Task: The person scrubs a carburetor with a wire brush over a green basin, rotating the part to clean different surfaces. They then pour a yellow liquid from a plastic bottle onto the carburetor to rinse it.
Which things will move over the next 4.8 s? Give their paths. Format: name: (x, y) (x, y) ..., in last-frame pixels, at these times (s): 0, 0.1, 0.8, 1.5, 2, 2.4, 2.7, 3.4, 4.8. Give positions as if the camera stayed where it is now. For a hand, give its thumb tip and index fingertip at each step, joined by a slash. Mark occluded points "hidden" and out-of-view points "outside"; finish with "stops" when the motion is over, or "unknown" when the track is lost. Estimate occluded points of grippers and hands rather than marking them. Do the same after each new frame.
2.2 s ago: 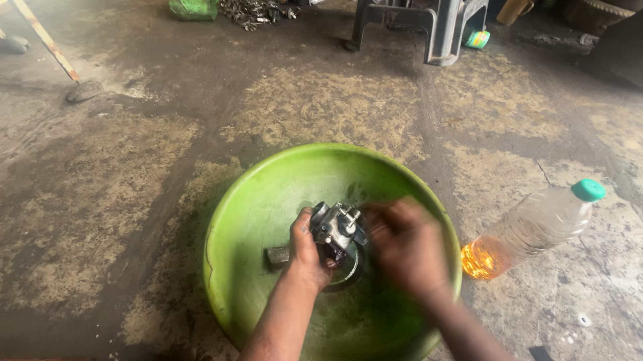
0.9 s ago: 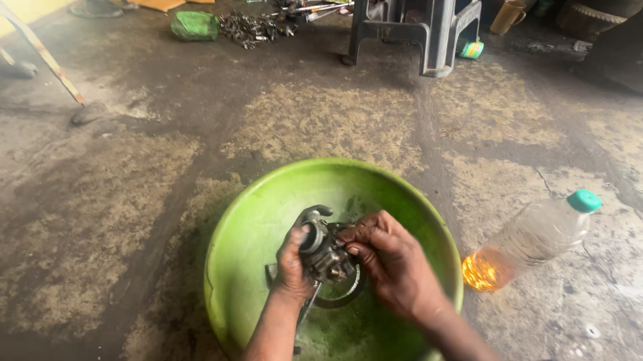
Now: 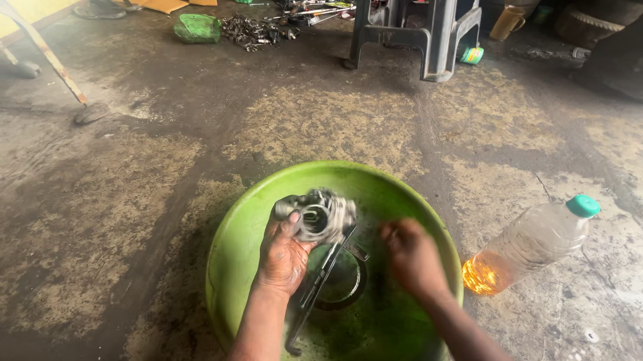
metal carburetor: (321, 218) (322, 217) (333, 236) (330, 240) (327, 238) (328, 235) (323, 237) (321, 236) (329, 227)
left hand: (294, 219)/(298, 203) (300, 214)/(297, 201) (299, 207)/(322, 207) (300, 209)/(321, 208) (294, 204)/(316, 207) (303, 209)/(326, 215) (293, 205)/(316, 207) (287, 202)/(318, 210) (310, 224)/(311, 216)
right hand: (387, 236)/(383, 229) (375, 260)/(369, 251) (370, 256)/(366, 248) (373, 243)/(367, 236) (377, 259)/(362, 245) (366, 274)/(348, 260) (380, 251)/(372, 242) (372, 293)/(371, 269) (353, 254)/(356, 247)

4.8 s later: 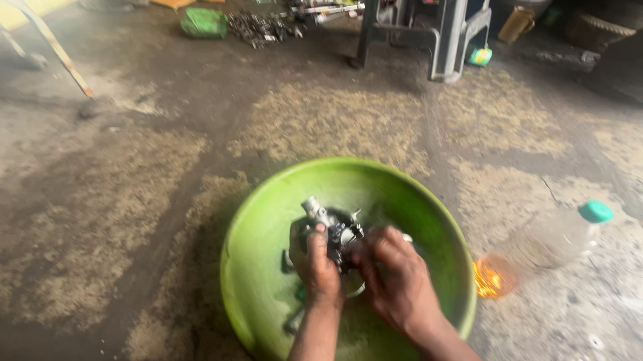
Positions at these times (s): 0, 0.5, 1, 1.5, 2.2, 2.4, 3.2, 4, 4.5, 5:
metal carburetor: (338, 233) (338, 241) (337, 245) (320, 239) (325, 235) (334, 231) (337, 243) (336, 249) (324, 251) (336, 249)
small wire brush: (357, 253) (363, 248) (372, 242) (371, 241) (370, 239) (359, 246) (370, 247) (354, 253) (359, 251) (350, 256)
left hand: (318, 229)/(319, 221) (312, 226)/(321, 227) (307, 229)/(317, 228) (288, 225)/(304, 217) (290, 223)/(312, 216) (306, 228)/(315, 221) (309, 229)/(318, 227) (305, 233)/(351, 214) (285, 234)/(314, 210) (309, 233)/(357, 219)
right hand: (362, 261)/(365, 254) (374, 258)/(369, 251) (385, 250)/(376, 238) (385, 261)/(385, 255) (384, 254)/(380, 235) (355, 261)/(357, 243) (382, 249)/(382, 243) (359, 261)/(357, 249) (366, 260)/(365, 253) (361, 264)/(358, 250)

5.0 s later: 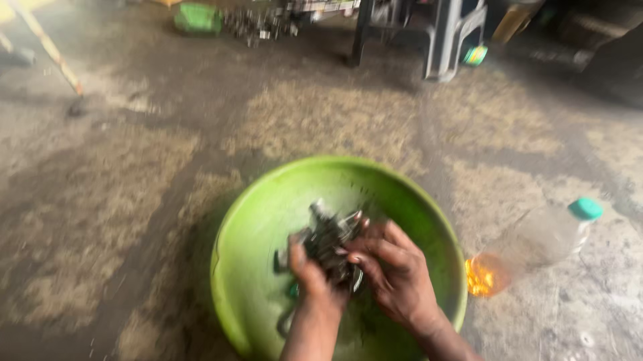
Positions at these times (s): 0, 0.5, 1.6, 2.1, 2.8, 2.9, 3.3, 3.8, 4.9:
metal carburetor: (330, 244) (324, 238) (334, 234) (336, 234) (334, 233) (335, 232) (336, 234) (329, 226) (330, 230)
small wire brush: (344, 251) (344, 245) (352, 239) (360, 234) (355, 236) (356, 239) (356, 234) stops
left hand: (303, 228)/(351, 214) (275, 226)/(321, 193) (308, 217)/(317, 226) (309, 221)/(316, 223) (306, 222)/(313, 224) (307, 222)/(314, 228) (310, 224)/(317, 223) (333, 223)/(322, 217) (333, 229)/(322, 224)
right hand: (354, 258)/(351, 245) (352, 256)/(352, 244) (364, 246)/(357, 240) (370, 236)/(372, 233) (361, 244)/(357, 237) (365, 244)/(366, 241) (362, 241)/(364, 237) (365, 245)/(363, 237) (368, 243)/(365, 234)

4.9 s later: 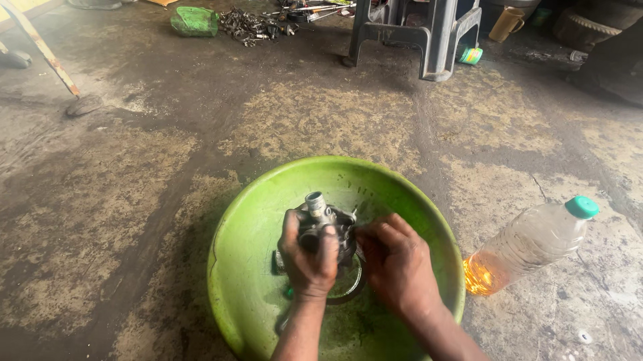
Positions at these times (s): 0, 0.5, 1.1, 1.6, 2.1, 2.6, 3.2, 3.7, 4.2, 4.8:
metal carburetor: (328, 229) (329, 231) (330, 232) (333, 230) (335, 232) (323, 231) (314, 228) (338, 238) (337, 234) (336, 231)
small wire brush: (353, 233) (353, 239) (354, 235) (356, 234) (359, 229) hidden hidden (356, 240) (352, 240) (334, 252)
left hand: (330, 228)/(320, 222) (309, 225)/(310, 215) (312, 226)/(312, 216) (312, 226)/(294, 214) (321, 227)/(314, 216) (292, 219)/(298, 213) (279, 221)/(293, 202) (315, 212)/(324, 226) stops
right hand: (365, 242)/(362, 232) (360, 243)/(358, 241) (362, 236)/(366, 235) (365, 237)/(366, 237) (370, 232)/(373, 234) (370, 287)/(371, 279) (358, 311)/(350, 306) (365, 246)/(358, 235) (368, 256)/(356, 243) (369, 267)/(350, 248)

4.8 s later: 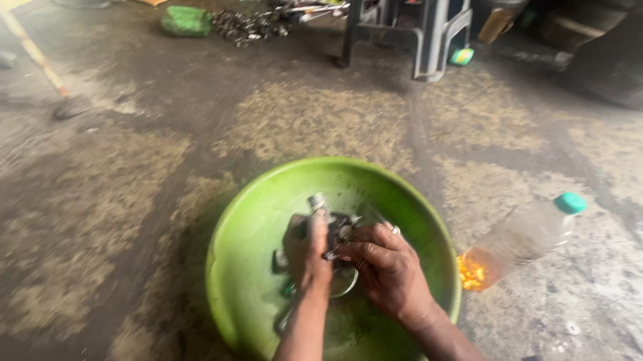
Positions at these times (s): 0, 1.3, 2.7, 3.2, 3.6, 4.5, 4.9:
metal carburetor: (336, 233) (337, 238) (337, 231) (317, 232) (326, 234) (327, 242) (330, 247)
small wire brush: (335, 254) (358, 241) (340, 249) (357, 237) (371, 227) (355, 238) (352, 234)
left hand: (317, 216)/(320, 229) (307, 221)/(316, 229) (312, 218)/(317, 232) (282, 215)/(306, 208) (296, 214)/(313, 209) (297, 222)/(344, 224) (298, 226)/(343, 224)
right hand: (369, 267)/(350, 249) (363, 248)/(356, 240) (362, 255)/(354, 246) (370, 277)/(369, 271) (376, 240)/(374, 224) (357, 246)/(353, 231) (358, 244)/(355, 230)

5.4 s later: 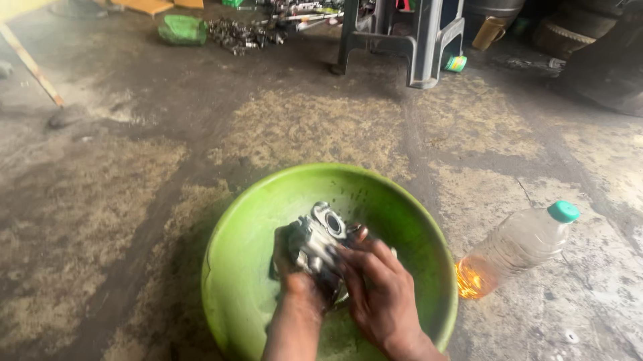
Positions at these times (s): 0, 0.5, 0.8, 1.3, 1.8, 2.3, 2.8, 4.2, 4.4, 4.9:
metal carburetor: (320, 244) (323, 252) (329, 244) (336, 257) (339, 247) (336, 250) (334, 249) (312, 236) (314, 242) (328, 240)
small wire brush: (338, 251) (331, 253) (342, 246) (341, 238) (357, 241) (358, 252) (354, 253) hidden hidden hidden
left hand: (290, 229)/(335, 230) (291, 239)/(333, 233) (297, 227)/(332, 231) (311, 240)/(334, 237) (320, 224)/(330, 241) (300, 226)/(324, 235) (297, 230)/(319, 231) (287, 212)/(306, 216) (279, 211)/(302, 217) (323, 218)/(332, 230)
right hand: (346, 264)/(340, 248) (343, 268)/(339, 248) (351, 260)/(346, 244) (355, 249)/(353, 245) (368, 248)/(361, 240) (362, 250)/(355, 245) (359, 253)/(353, 246) (341, 280)/(341, 276) (331, 300)/(327, 290) (354, 277)/(337, 272)

